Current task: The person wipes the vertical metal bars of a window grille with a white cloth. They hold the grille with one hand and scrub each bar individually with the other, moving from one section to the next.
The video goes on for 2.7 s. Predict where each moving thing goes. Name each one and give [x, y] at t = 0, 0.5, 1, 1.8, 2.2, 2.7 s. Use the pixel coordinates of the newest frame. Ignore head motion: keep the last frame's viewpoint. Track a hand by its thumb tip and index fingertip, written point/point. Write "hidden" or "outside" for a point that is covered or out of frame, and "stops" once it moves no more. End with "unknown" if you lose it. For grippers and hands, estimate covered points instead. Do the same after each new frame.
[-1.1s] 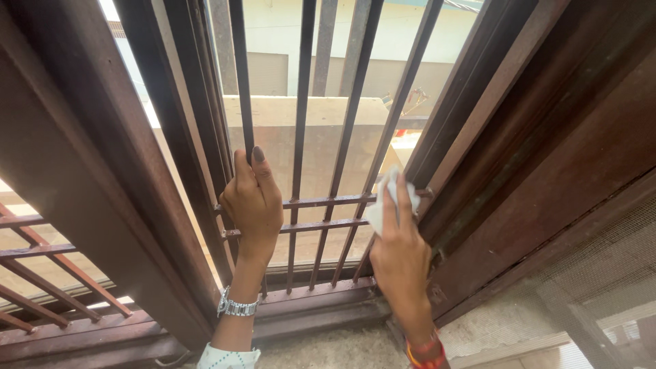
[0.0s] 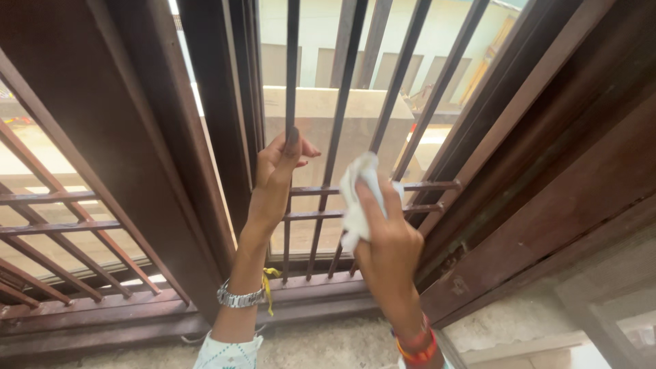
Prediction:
white cloth: [365, 199] [316, 193] [370, 204] [430, 193] [366, 197] [368, 200]
left hand: [291, 138]/[311, 159] [288, 134]/[320, 151] [290, 141]/[323, 159] [298, 140]/[311, 160] [297, 141]/[302, 158] [300, 139]/[300, 151]
right hand: [360, 222]/[357, 186] [316, 224]/[305, 179] [368, 213]/[368, 183] [415, 199]/[433, 178] [360, 204]/[375, 184] [360, 213]/[372, 188]

